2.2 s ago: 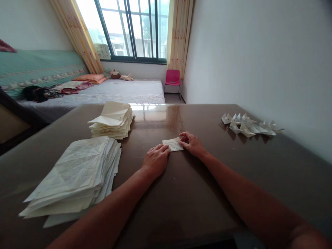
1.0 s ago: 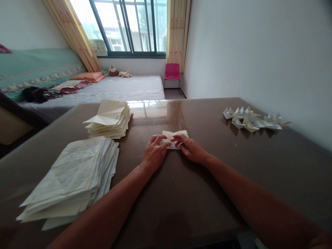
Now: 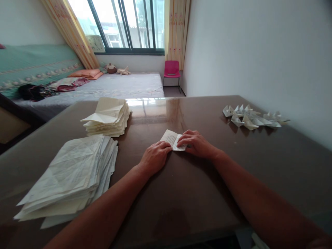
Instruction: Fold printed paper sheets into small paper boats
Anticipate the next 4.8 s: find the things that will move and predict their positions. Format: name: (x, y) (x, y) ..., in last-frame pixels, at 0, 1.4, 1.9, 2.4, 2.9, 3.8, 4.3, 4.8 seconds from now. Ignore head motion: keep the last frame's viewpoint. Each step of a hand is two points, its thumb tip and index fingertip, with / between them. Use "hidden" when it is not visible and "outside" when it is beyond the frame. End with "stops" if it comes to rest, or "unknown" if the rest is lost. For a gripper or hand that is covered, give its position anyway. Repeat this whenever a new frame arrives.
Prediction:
left hand: (168, 153)/(175, 150) (164, 143)/(160, 131) (173, 150)/(173, 150) (164, 153)/(171, 151) (167, 154)/(173, 148) stops
right hand: (184, 148)/(178, 148) (182, 137)/(183, 129) (185, 153)/(179, 135) (180, 145)/(183, 150) (180, 146)/(184, 149) (179, 145)/(184, 147) (180, 144)/(184, 144) (185, 153)/(180, 150)

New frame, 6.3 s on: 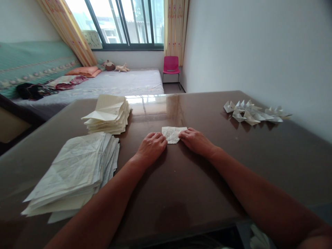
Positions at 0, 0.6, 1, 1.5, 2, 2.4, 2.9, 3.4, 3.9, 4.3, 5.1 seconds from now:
small folded printed paper: (173, 135) (173, 135) (174, 142) (175, 143) (176, 142) (175, 143) (176, 143) (177, 143) (176, 145) stops
left hand: (164, 145)/(165, 145) (163, 142)/(163, 144) (172, 154)/(172, 155) (171, 155)/(173, 153) (173, 153)/(177, 152) (171, 157)/(178, 154) (173, 156)/(177, 152) (176, 156)/(180, 156) (168, 157)/(173, 154) (169, 160)/(175, 157) (166, 161)/(177, 163)
right hand: (182, 139)/(179, 140) (181, 140)/(178, 140) (180, 145)/(180, 143) stops

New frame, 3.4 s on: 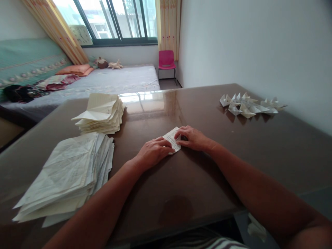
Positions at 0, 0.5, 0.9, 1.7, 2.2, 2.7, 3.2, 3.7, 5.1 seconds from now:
left hand: (171, 153)/(175, 152) (164, 155)/(169, 151) (165, 157)/(171, 154) (162, 159)/(173, 159) (169, 159)/(173, 152) (163, 148)/(168, 146) (164, 150)/(174, 145) (170, 149)/(176, 150) (167, 141)/(167, 139)

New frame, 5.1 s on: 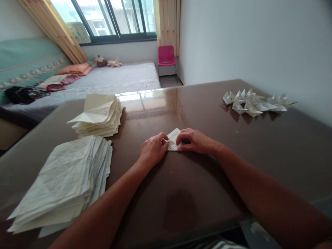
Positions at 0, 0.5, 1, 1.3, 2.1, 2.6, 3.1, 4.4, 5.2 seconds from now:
left hand: (167, 143)/(167, 141) (168, 143)/(168, 142) (169, 143)/(169, 142) (172, 149)/(173, 147) (170, 157)/(176, 146) (172, 153)/(177, 146) (172, 155)/(177, 147) (170, 151)/(171, 149) (163, 145)/(169, 140)
right hand: (178, 150)/(178, 146) (183, 152)/(179, 151) (190, 151)/(179, 155) (191, 152)/(179, 154) (189, 155)/(179, 155) (187, 157)/(180, 154) (178, 134)/(177, 128) (175, 158)/(173, 152) (179, 142)/(172, 141)

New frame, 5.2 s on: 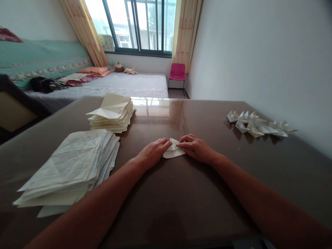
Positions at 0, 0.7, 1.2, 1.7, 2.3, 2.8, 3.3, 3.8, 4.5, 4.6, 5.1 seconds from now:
left hand: (167, 149)/(174, 146) (162, 159)/(171, 154) (170, 154)/(170, 155) (167, 149)/(166, 152) (167, 147)/(161, 151) (167, 147)/(162, 148) (174, 154)/(178, 149) (175, 154)/(183, 149) (171, 157)/(176, 150) (170, 158)/(174, 152) (161, 157)/(161, 158)
right hand: (183, 148)/(176, 146) (181, 157)/(176, 147) (179, 157)/(177, 148) (181, 149)/(179, 150) (181, 145)/(183, 147) (181, 145)/(183, 145) (182, 144)/(184, 144) (187, 142)/(183, 140) (185, 160)/(177, 150) (187, 159)/(180, 149) (192, 156)/(188, 152)

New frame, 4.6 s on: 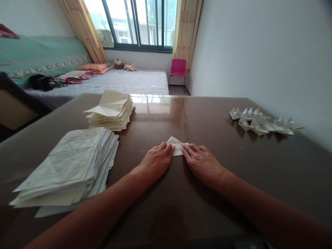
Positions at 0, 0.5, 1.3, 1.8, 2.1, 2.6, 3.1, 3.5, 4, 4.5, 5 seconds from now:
small folded printed paper: (176, 147) (175, 147) (176, 147) (176, 147) (177, 147) (176, 145) (176, 145) (176, 145) (176, 145) (175, 135) (179, 137)
left hand: (170, 157)/(174, 151) (161, 156)/(161, 157) (163, 155)/(164, 154) (162, 152)/(163, 153) (171, 155)/(167, 155) (169, 155)/(170, 156) (170, 153)/(170, 154) (184, 159)/(171, 155) (180, 155)/(172, 154) (179, 144)/(176, 147) (182, 147)/(178, 156)
right hand: (188, 158)/(180, 148) (193, 155)/(189, 150) (192, 153)/(188, 150) (190, 145)/(192, 145) (188, 146)/(190, 146) (190, 144)/(190, 145) (191, 153)/(195, 154) (188, 152)/(190, 155) (195, 150)/(192, 150) (188, 143)/(187, 138) (192, 141)/(184, 137)

